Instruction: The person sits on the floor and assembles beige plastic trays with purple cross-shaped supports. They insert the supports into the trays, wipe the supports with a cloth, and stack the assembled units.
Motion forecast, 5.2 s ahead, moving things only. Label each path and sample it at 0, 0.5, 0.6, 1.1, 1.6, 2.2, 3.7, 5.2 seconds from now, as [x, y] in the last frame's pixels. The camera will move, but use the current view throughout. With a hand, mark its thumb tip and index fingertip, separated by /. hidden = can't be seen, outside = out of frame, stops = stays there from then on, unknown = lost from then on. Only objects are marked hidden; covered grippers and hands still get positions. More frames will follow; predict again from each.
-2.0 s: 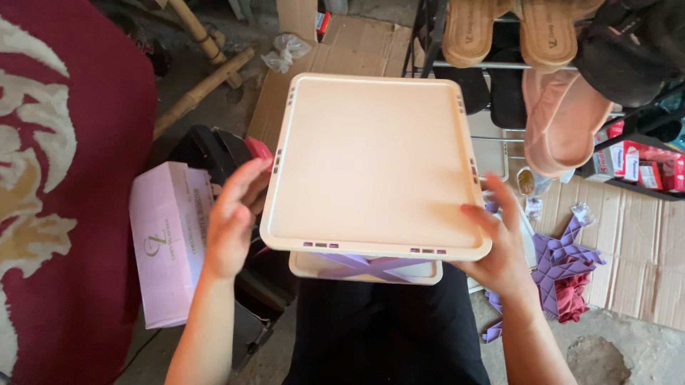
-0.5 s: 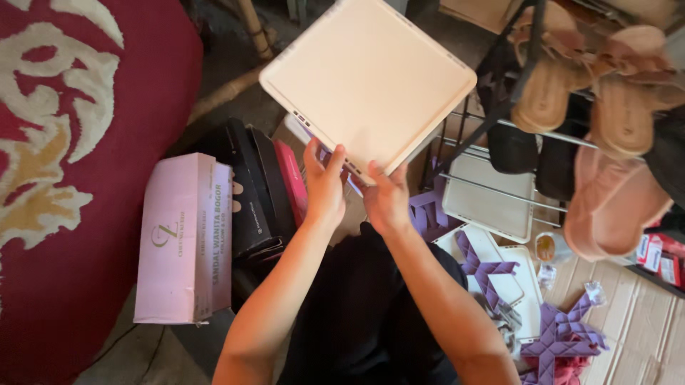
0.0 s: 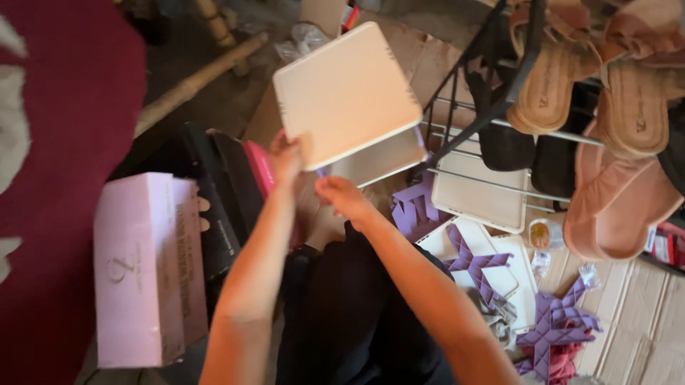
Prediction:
beige two-tier plastic tray unit: [347, 98] [350, 172] [345, 175] [366, 188] [366, 188] [366, 188] [358, 211] [429, 293]
purple cross-shaped support: [471, 263] [471, 263] [471, 263] [475, 257] [506, 299] [477, 223] [608, 226] [601, 299]
left hand: [299, 134]/[287, 121] [295, 186]/[292, 170] [292, 189]/[286, 171] [422, 278]/[405, 234] [518, 378]/[525, 362] [350, 194]/[341, 174] [346, 182]/[365, 155] [364, 291]/[391, 271]
right hand: [322, 188]/[319, 185] [488, 244]/[494, 242] [480, 265]/[496, 256] [502, 296]/[491, 292] [557, 358]/[528, 354] [478, 244]/[470, 229] [624, 260]/[640, 231] [582, 369]/[577, 343]

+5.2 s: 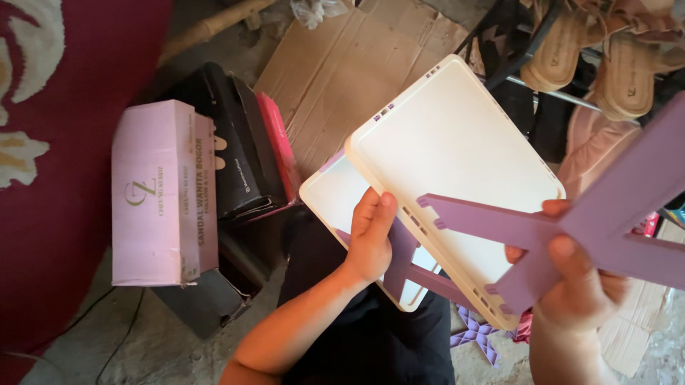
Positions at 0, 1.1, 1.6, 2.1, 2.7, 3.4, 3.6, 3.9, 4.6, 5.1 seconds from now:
beige two-tier plastic tray unit: [449, 187] [455, 192] [449, 187] [472, 175] [495, 199] [489, 204] [506, 208] [507, 223] [493, 247] [421, 124]
purple cross-shaped support: [573, 235] [539, 266] [514, 262] [505, 255] [517, 288] [518, 295] [498, 277] [511, 305] [454, 215] [296, 56]
left hand: [386, 199]/[409, 187] [389, 203]/[411, 194] [416, 233]/[429, 213] [407, 223]/[424, 219] [502, 275]/[465, 247] [491, 280]/[465, 241] [489, 308]/[444, 226] [516, 301]/[483, 244] [409, 213]/[409, 170] [307, 136]/[303, 95]
right hand: [565, 241]/[562, 224] [524, 261]/[518, 240] [498, 260]/[497, 234] [479, 257]/[478, 238] [478, 268]/[474, 252] [462, 308]/[476, 292] [452, 303]/[462, 284] [456, 314]/[464, 304] [542, 268]/[556, 252] [504, 132]/[506, 110]

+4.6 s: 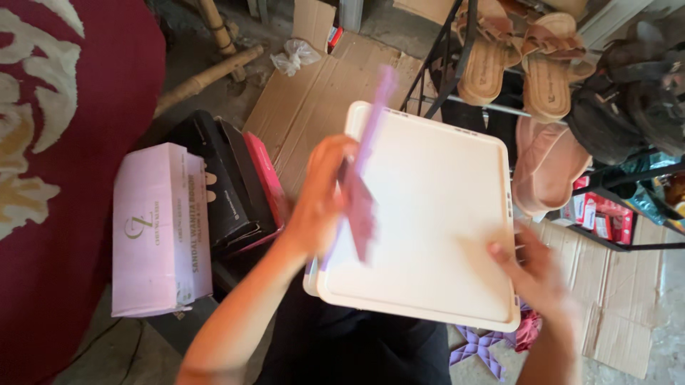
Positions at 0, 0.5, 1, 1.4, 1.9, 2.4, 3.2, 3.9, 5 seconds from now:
beige two-tier plastic tray unit: [417, 217] [351, 128] [322, 90] [331, 116] [327, 123] stops
purple cross-shaped support: [353, 182] [239, 88] [257, 67] [275, 109] stops
purple cross-shaped support: hidden hidden [512, 280] [512, 280] [512, 280] [512, 280] [468, 240] [442, 216] [377, 176]
grey wiping cloth: hidden [463, 277] [463, 277] [463, 277] [463, 277] [463, 277] [478, 268] [493, 258] [392, 128]
left hand: [334, 193]/[345, 166] [265, 154]/[258, 121] [264, 95]/[258, 82] [285, 126]/[276, 125] [356, 212]/[351, 190] [389, 227]/[382, 201] [463, 216]/[468, 225] [446, 210]/[449, 204] [351, 176]/[369, 160]
right hand: [494, 244]/[507, 228] [434, 128]/[435, 111] [374, 109]/[379, 90] [371, 145]/[378, 127] [422, 254]/[424, 250] [472, 269]/[486, 268] [474, 257]/[482, 251] [493, 268]/[495, 259] [386, 152]/[409, 130]

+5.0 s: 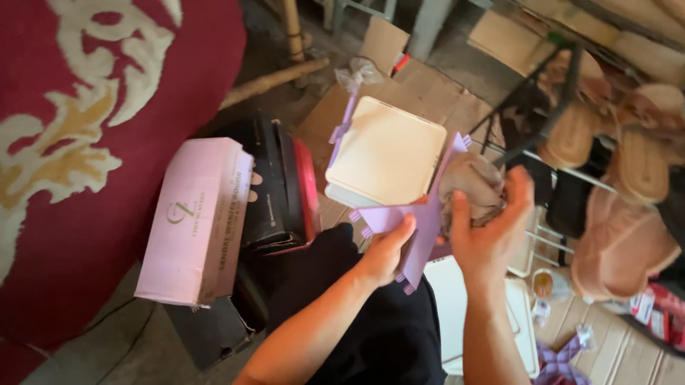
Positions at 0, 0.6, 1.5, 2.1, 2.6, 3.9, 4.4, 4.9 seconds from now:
purple cross-shaped support: [426, 217] [418, 215] [421, 257] [436, 285] [439, 316] [414, 298] [421, 327] [406, 288]
grey wiping cloth: [472, 187] [446, 207] [497, 246] [477, 265] [502, 277] [489, 298] [505, 299] [501, 305]
left hand: [406, 214]/[425, 201] [385, 210]/[420, 188] [421, 262]/[432, 246] [443, 293]/[449, 277] [439, 333]/[448, 319] [420, 315]/[425, 299] [427, 341]/[439, 327] [411, 301]/[416, 281]
right hand: [453, 205]/[484, 190] [425, 226]/[435, 204] [469, 267]/[476, 239] [479, 277]/[470, 264] [501, 299]/[493, 280] [482, 308]/[485, 286] [495, 318]/[500, 294] [498, 310]/[506, 293]

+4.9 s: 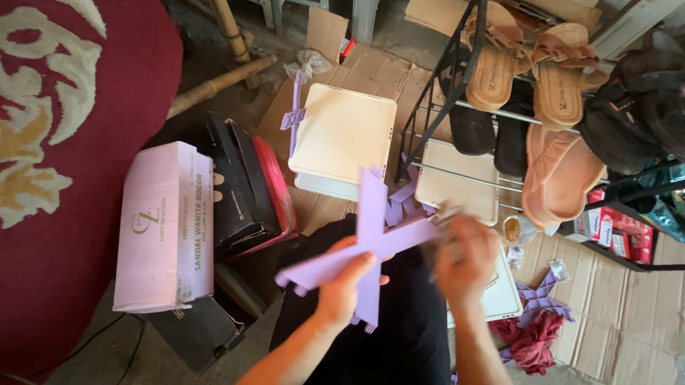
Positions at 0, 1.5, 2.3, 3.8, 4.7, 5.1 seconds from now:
purple cross-shaped support: [370, 250] [418, 243] [381, 212] [382, 245] [380, 253] [381, 255]
grey wiping cloth: [447, 237] [440, 289] [397, 245] [411, 242] [389, 277] [403, 296]
left hand: [370, 255]/[374, 239] [425, 271]/[423, 236] [369, 209]/[402, 190] [380, 255]/[392, 235] [350, 264]/[393, 236] [345, 264]/[395, 225]
right hand: [451, 247]/[453, 228] [434, 293]/[438, 254] [395, 266]/[389, 246] [411, 254]/[410, 231] [387, 290]/[391, 268] [398, 302]/[397, 277]

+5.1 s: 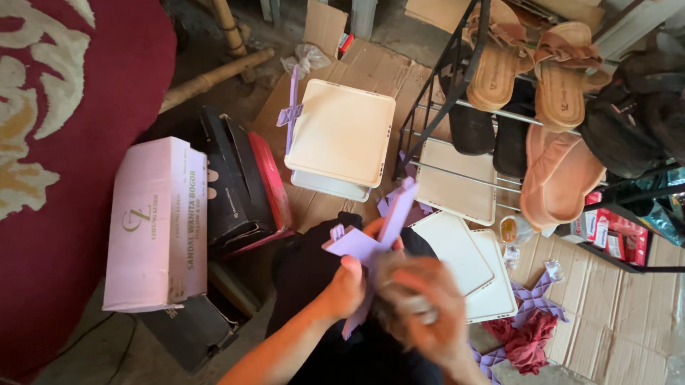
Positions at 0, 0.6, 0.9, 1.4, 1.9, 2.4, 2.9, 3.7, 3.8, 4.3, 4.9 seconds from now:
purple cross-shaped support: [379, 252] [354, 228] [295, 210] [322, 221] [349, 241] [378, 266] [377, 216] [368, 220] [362, 213] [368, 200] [337, 140]
grey wiping cloth: [401, 294] [358, 277] [370, 298] [359, 315] [415, 259] [417, 260] [367, 268] [374, 228] [376, 235] [388, 258] [421, 223]
left hand: [343, 262]/[394, 222] [290, 237]/[357, 202] [227, 231]/[301, 186] [276, 233]/[321, 193] [330, 237]/[355, 215] [390, 269]/[380, 258] [347, 228]/[372, 218] [350, 225]/[369, 226] [339, 215]/[359, 215] [338, 190]/[357, 196] [329, 132]/[332, 142]
right hand: [396, 300]/[395, 275] [367, 299]/[361, 275] [360, 311]/[357, 291] [354, 334]/[351, 315] [418, 261]/[418, 246] [410, 273]/[426, 239] [371, 275]/[380, 244] [384, 245]/[369, 216] [382, 258]/[364, 235] [382, 265]/[387, 243] [416, 200]/[416, 200]

